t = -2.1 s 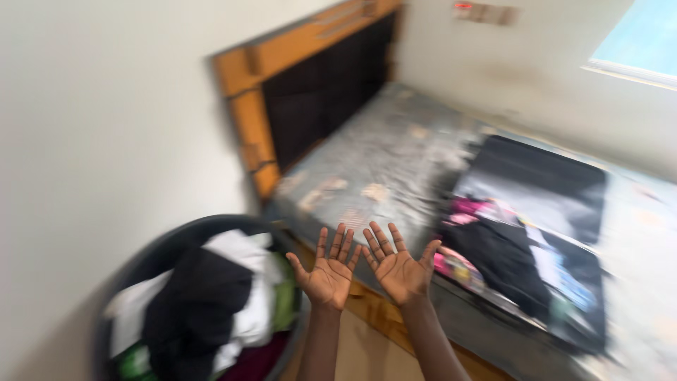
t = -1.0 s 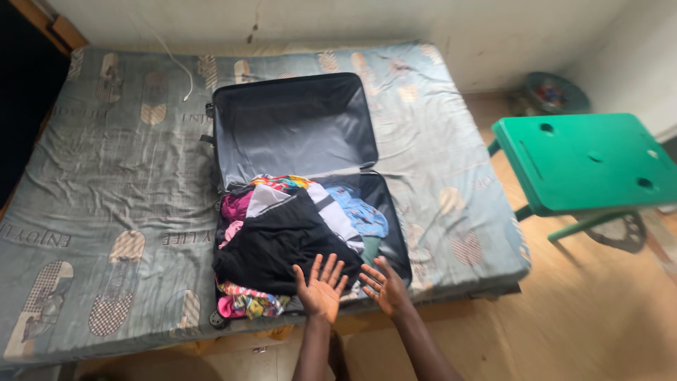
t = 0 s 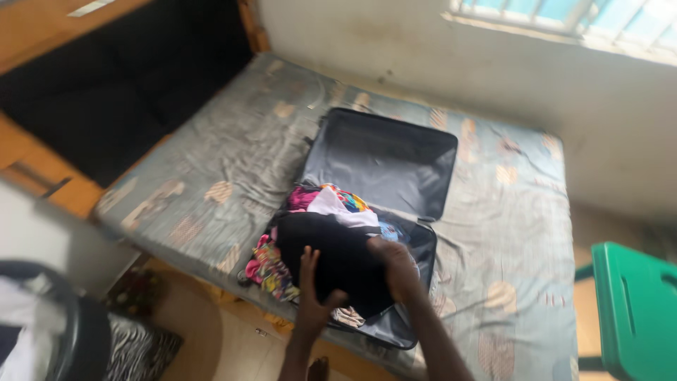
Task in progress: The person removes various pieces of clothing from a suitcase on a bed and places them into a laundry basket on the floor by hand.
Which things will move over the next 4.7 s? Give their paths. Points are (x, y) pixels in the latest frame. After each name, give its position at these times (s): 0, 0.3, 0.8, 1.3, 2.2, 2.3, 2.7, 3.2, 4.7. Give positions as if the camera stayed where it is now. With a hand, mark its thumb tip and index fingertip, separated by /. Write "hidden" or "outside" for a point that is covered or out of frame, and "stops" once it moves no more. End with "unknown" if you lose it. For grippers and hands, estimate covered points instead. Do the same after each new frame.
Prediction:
black buttoned garment: (336, 262) (431, 283) (395, 230) (329, 222) (330, 342) (281, 352) outside outside outside
left hand: (347, 292)/(318, 251) (398, 278)/(393, 262) (358, 200)/(386, 200) (255, 210)/(291, 197) outside/(217, 378) outside outside outside outside
right hand: (375, 241)/(369, 249) (483, 216)/(454, 209) (439, 270)/(444, 270) (395, 207)/(383, 202) (401, 251)/(390, 232) (370, 253)/(364, 244) (254, 305)/(234, 315) outside outside/(18, 298)

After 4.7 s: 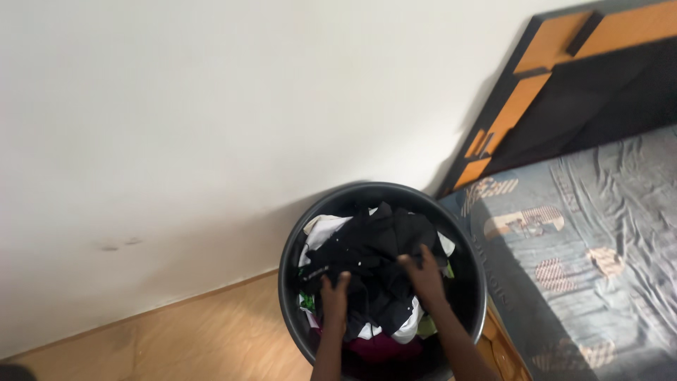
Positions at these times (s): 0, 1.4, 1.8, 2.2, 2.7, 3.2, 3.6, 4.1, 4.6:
black buttoned garment: (370, 265) (402, 320) stops
left hand: (348, 272)/(320, 274) outside outside outside outside outside outside unknown
right hand: (404, 258)/(425, 247) outside unknown

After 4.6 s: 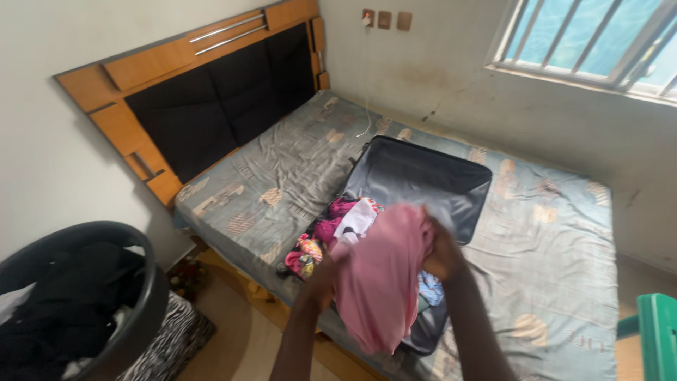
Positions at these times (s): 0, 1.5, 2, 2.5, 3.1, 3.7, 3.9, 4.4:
light pink shirt: (381, 277) outside outside outside (42, 272) (95, 288) stops
left hand: (348, 251)/(358, 247) outside outside outside outside (70, 308)/(63, 307) (41, 298)/(52, 303) (12, 266)/(55, 253)
right hand: (435, 205)/(401, 209) (277, 293)/(215, 308) (117, 298)/(75, 310) outside (97, 230)/(91, 245) (85, 311)/(104, 285) (73, 298)/(101, 286) (65, 248)/(83, 249)

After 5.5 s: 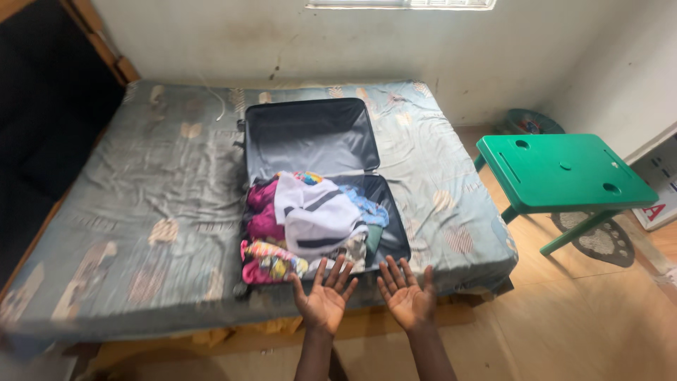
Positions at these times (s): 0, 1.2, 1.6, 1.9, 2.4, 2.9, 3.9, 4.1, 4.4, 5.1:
white shirt with black trim: (317, 215) (327, 199) (413, 203) (443, 187) (365, 194) (339, 206) (426, 309) (394, 372) outside outside
left hand: (289, 276)/(325, 257) (304, 244)/(302, 254) (379, 209)/(379, 204) (393, 157)/(392, 152) (343, 114)/(352, 116) (212, 170)/(225, 183) outside outside outside unknown
right hand: (431, 266)/(401, 259) (344, 200)/(338, 204) (453, 156)/(430, 160) (476, 149)/(457, 153) (371, 229)/(357, 239) (367, 134)/(359, 148) (379, 202)/(365, 221) (354, 215)/(342, 222) (298, 350)/(291, 368) outside

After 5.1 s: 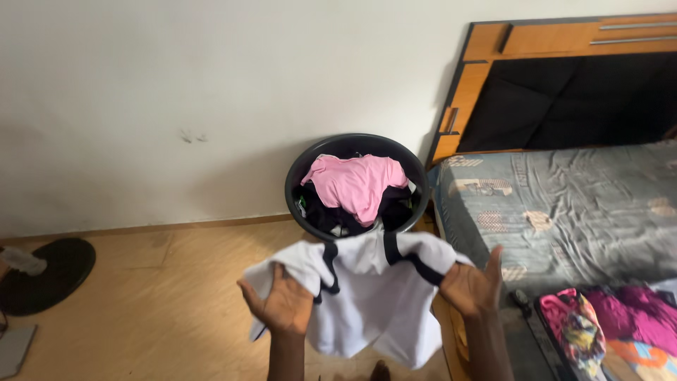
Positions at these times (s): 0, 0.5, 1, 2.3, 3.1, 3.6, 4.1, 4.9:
white shirt with black trim: (365, 291) (384, 160) (372, 152) (374, 196) stops
left hand: (238, 281)/(282, 251) (294, 140)/(342, 122) (304, 134)/(339, 131) (359, 164)/(389, 171) (536, 341)/outside (599, 380)/outside (589, 367)/outside outside
right hand: (503, 247)/(437, 246) (486, 128)/(424, 131) (424, 117)/(401, 126) (440, 200)/(420, 178) outside outside outside outside

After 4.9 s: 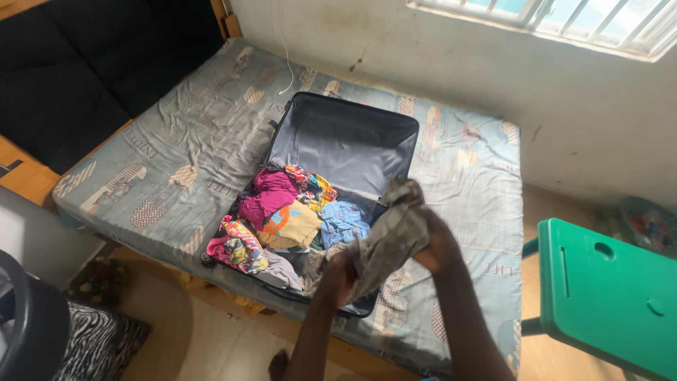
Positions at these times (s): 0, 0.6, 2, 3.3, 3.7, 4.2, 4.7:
beige plaid garment: (381, 243) (348, 265) outside outside outside outside outside
left hand: (348, 248)/(358, 248) (310, 207)/(321, 212) outside unknown
right hand: (420, 207)/(402, 205) (382, 242)/(367, 245) (256, 264)/(173, 307) outside outside outside outside

